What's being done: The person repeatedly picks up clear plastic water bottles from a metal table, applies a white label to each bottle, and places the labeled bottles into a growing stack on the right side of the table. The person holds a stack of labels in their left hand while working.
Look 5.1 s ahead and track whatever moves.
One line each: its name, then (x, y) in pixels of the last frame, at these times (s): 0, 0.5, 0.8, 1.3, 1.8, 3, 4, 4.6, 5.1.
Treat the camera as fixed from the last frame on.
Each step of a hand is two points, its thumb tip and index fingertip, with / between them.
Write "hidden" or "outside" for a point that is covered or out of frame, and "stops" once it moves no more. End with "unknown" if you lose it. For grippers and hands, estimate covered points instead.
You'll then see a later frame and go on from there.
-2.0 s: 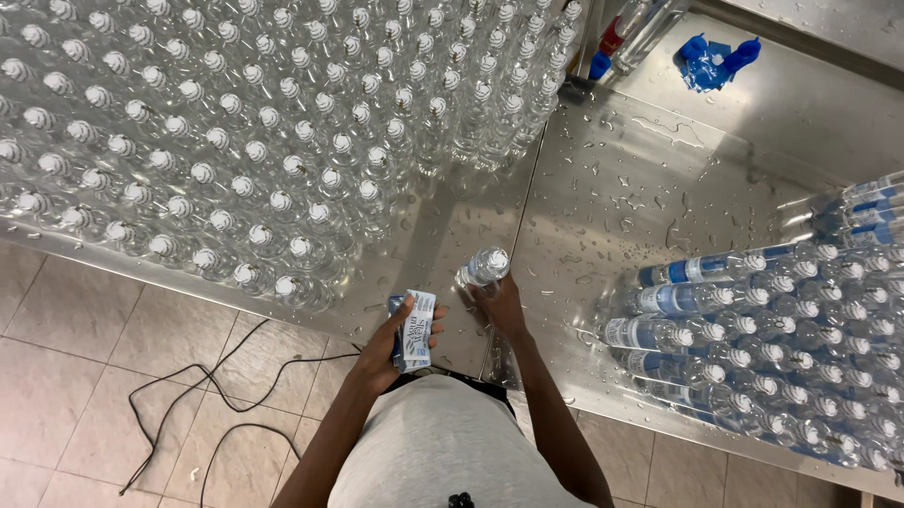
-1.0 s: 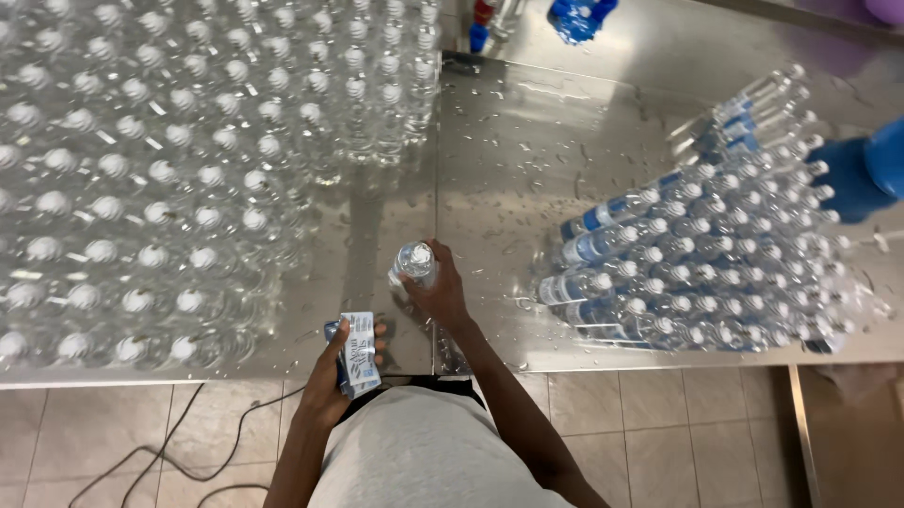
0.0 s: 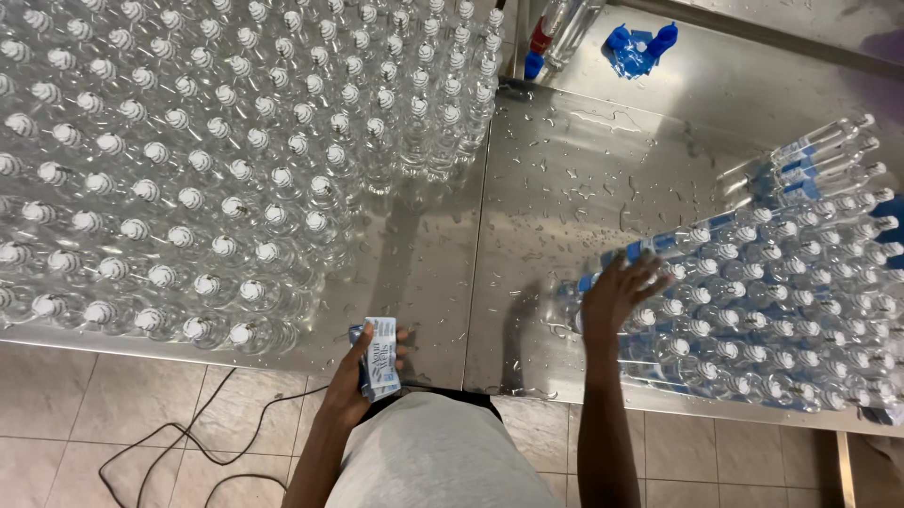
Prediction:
stack of white and blue labels: (379, 357) (350, 376) (334, 378) (350, 367) (410, 363) (389, 354) (373, 360) (363, 362) (382, 359)
clear water bottle with white cap: (329, 207) (329, 207) (329, 207) (371, 273) (422, 290) (422, 290) (422, 290) (425, 289) (441, 296)
white and blue sleeve label: hidden hidden hidden hidden hidden (433, 281) (427, 284) (423, 293) (436, 300)
left hand: (371, 327)/(396, 326) (340, 346)/(371, 345) (318, 349)/(356, 349) (336, 337)/(366, 335) (416, 327)/(435, 346) (381, 320)/(412, 323) (364, 325)/(397, 328) (353, 329)/(385, 329) (375, 323)/(406, 329)
right hand: (617, 281)/(626, 250) (487, 238)/(521, 221) (377, 246)/(375, 238) (367, 284)/(387, 250) (437, 346)/(442, 313) (447, 265)/(439, 259) (414, 308)/(442, 248) (414, 308)/(430, 276) (421, 312)/(458, 271)

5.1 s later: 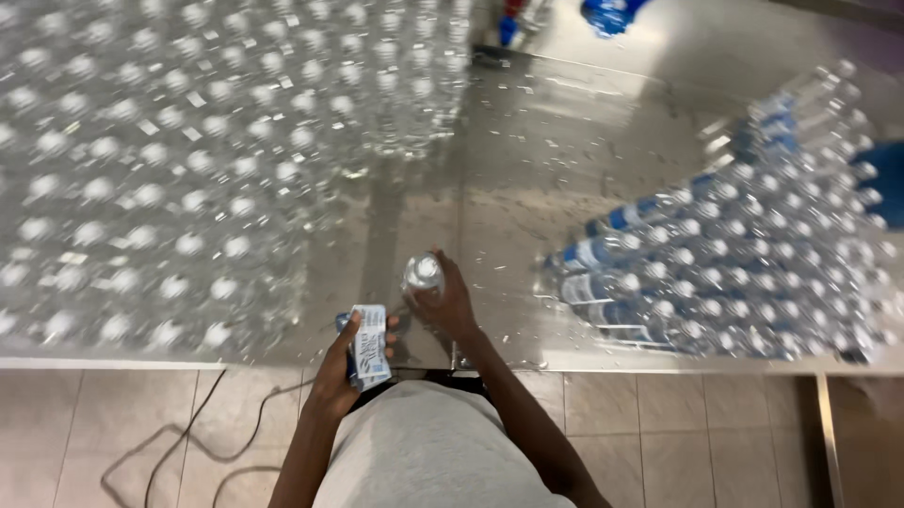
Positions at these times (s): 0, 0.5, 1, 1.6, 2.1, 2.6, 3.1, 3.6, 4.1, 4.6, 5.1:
stack of white and blue labels: (367, 346) (410, 335) (357, 340) (351, 344) (410, 345) (415, 345) (401, 347) (393, 336) (388, 335) (382, 340) (368, 345)
clear water bottle with white cap: (422, 277) (583, 310) (589, 278) stops
clear water bottle with white cap: (301, 192) (301, 192) (301, 192) (368, 233) (428, 269) stops
white and blue sleeve label: (418, 281) (564, 310) (574, 281) stops
white and blue sleeve label: hidden hidden hidden hidden (415, 334) (424, 336) (420, 331) (427, 263) (428, 265) (429, 265) (420, 272)
left hand: (356, 310)/(390, 313) (409, 302)/(431, 307) (346, 310)/(375, 310) (337, 312)/(375, 320) (415, 311)/(433, 330) (416, 311)/(436, 326) (402, 312)/(423, 326) (386, 303)/(412, 317) (383, 305)/(410, 318) (375, 310)/(400, 323) (359, 317)/(385, 327)
right hand: (404, 295)/(438, 249) (568, 304)/(623, 312) (404, 269)/(421, 243) (348, 250)/(383, 218) (434, 319)/(437, 301) (438, 315)/(439, 305) (426, 312)/(428, 293) (445, 244)/(443, 236) (433, 281)/(446, 239) (422, 285)/(442, 243) (423, 287)/(436, 253)

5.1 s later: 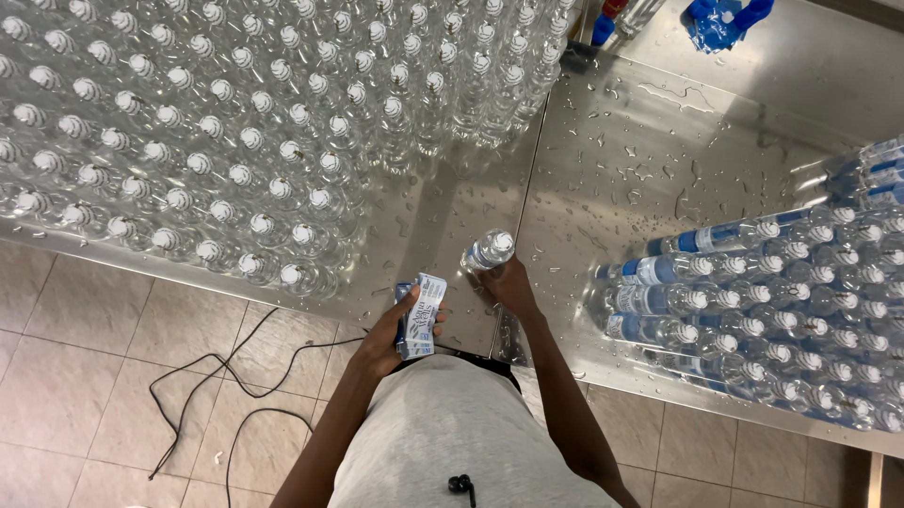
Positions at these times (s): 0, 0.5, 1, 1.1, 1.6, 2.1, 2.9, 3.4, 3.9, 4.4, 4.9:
stack of white and blue labels: (421, 316) (419, 317) (450, 322) (455, 323) (462, 323) (456, 320) (354, 334) (393, 326) (452, 319) (467, 325) (456, 316)
clear water bottle with white cap: (486, 254) (488, 254) (559, 313) (587, 332) (645, 365) (664, 368) stops
clear water bottle with white cap: (305, 279) (305, 279) (305, 279) (305, 279) (305, 279) (305, 279) (309, 280) (402, 271) (481, 251) stops
white and blue sleeve label: (480, 258) (481, 258) (550, 311) (575, 329) (631, 360) (657, 367) stops
white and blue sleeve label: hidden hidden hidden hidden hidden hidden hidden hidden hidden (478, 316) (480, 297)
left hand: (419, 288)/(439, 302) (419, 289)/(438, 304) (455, 291)/(471, 315) (460, 294)/(475, 318) (472, 295)/(484, 314) (463, 290)/(478, 311) (343, 303)/(375, 311) (392, 289)/(419, 308) (459, 285)/(475, 307) (481, 289)/(495, 311) (465, 279)/(476, 300)
right hand: (478, 273)/(496, 243) (476, 270)/(498, 243) (532, 314)/(574, 313) (561, 330)/(599, 328) (613, 355)/(669, 369) (623, 354)/(675, 380) (330, 279)/(347, 252) (364, 280)/(394, 257) (499, 296)/(499, 285) (495, 311)/(498, 300) (505, 285)/(505, 265)

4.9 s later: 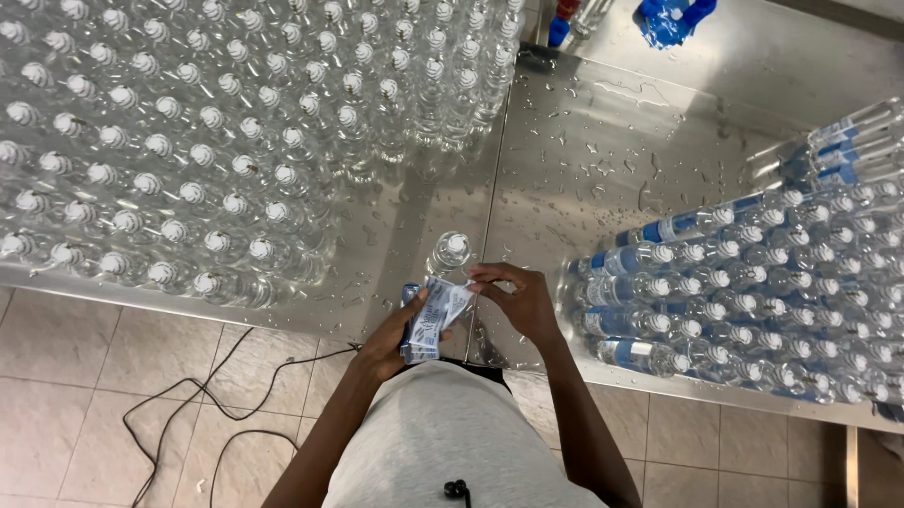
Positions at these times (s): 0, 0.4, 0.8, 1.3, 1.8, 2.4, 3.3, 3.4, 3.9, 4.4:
stack of white and blue labels: (425, 323) (412, 316) (405, 316) (405, 315) (382, 319) (373, 321) (410, 322) (411, 320) (394, 323) (363, 333)
clear water bottle with white cap: (448, 258) (448, 258) (448, 258) (448, 258) (446, 255) (443, 254) (614, 231) (617, 228) (645, 227) (645, 227)
white and blue sleeve label: (446, 303) (446, 252) (444, 249) (450, 247) (434, 260) (429, 259) (592, 233) (594, 232) (615, 231) (636, 229)
left hand: (431, 285)/(445, 306) (406, 281)/(435, 299) (399, 287)/(424, 299) (398, 286)/(424, 301) (374, 291)/(402, 302) (368, 293)/(397, 305) (406, 294)/(429, 306) (406, 292)/(429, 305) (388, 296)/(414, 304) (350, 308)/(383, 310)
right hand: (471, 289)/(470, 269) (476, 240)/(474, 225) (472, 253)/(470, 236) (454, 274)/(480, 218) (442, 276)/(457, 240) (439, 272)/(461, 236) (600, 227)/(622, 197) (608, 223)/(619, 203) (603, 199)/(614, 182) (442, 130)/(489, 110)

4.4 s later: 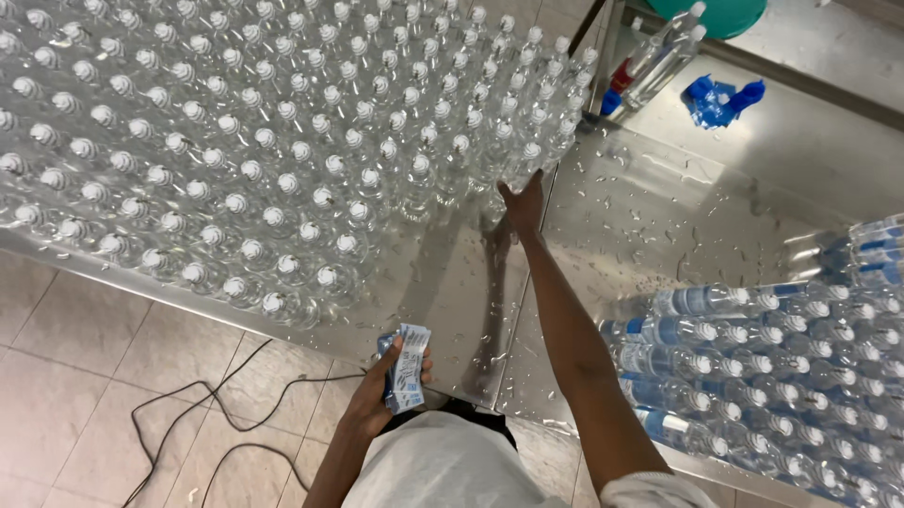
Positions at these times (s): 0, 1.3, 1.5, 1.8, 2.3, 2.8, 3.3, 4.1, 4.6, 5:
stack of white and blue labels: (407, 367) (450, 376) (442, 358) (435, 360) (436, 359) (432, 360) (428, 360) (417, 364) stops
clear water bottle with white cap: (520, 172) (493, 296) stops
white and blue sleeve label: hidden (477, 350) (488, 311) (510, 270) (510, 283) (505, 287) (499, 289) (489, 296) stops
left hand: (399, 341)/(427, 346) (463, 332)/(477, 354) (447, 327)/(466, 345) (438, 333)/(457, 343) (437, 332)/(457, 343) (430, 334)/(450, 342) (426, 336)/(444, 341) (417, 335)/(441, 347) (412, 338)/(432, 344) (409, 332)/(434, 343)
right hand: (497, 180)/(544, 167) (499, 338)/(496, 329) (512, 309)/(509, 299) (530, 278)/(528, 268) (532, 279)/(535, 270) (527, 279)/(528, 271) (517, 305)/(535, 262) (475, 310)/(505, 266) (472, 312)/(491, 283) (473, 313)/(487, 286)

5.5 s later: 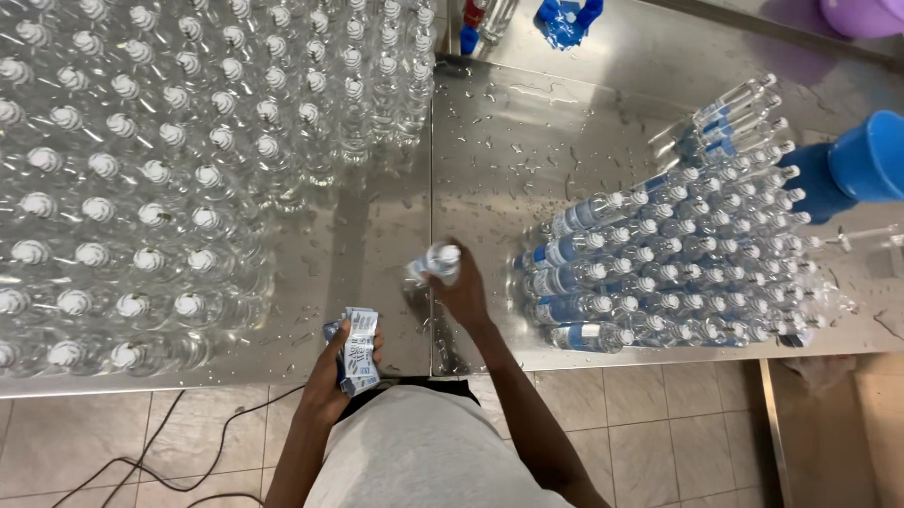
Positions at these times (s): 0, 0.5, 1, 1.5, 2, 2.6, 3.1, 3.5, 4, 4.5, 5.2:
stack of white and blue labels: (359, 350) (358, 353) (334, 363) (292, 385) (290, 380) (350, 354) (367, 357) (351, 359) (327, 350) (323, 354) (322, 358)
clear water bottle with white cap: (432, 265) (547, 228) stops
clear water bottle with white cap: (281, 174) (281, 174) (281, 174) (281, 174) (280, 177) (358, 265) stops
white and blue sleeve label: (422, 270) (530, 231) stops
white and blue sleeve label: hidden hidden hidden hidden hidden hidden (374, 343) (368, 333) (358, 269) (357, 257) (357, 257)
left hand: (347, 322)/(375, 321) (347, 324)/(374, 326) (319, 337)/(350, 334) (273, 361)/(311, 355) (273, 353)/(310, 348) (346, 325)/(373, 339) (366, 326)/(387, 338) (346, 321)/(370, 330) (317, 321)/(345, 328) (311, 329)/(340, 333) (312, 333)/(341, 337)
right hand: (427, 276)/(446, 241) (536, 224)/(573, 199) (451, 241)/(490, 223) (328, 220)/(361, 184) (268, 198)/(303, 166) (382, 306)/(390, 289) (385, 330)/(386, 306) (380, 311)/(380, 301) (363, 248)/(361, 243) (364, 238)/(362, 231) (357, 283)/(367, 233)

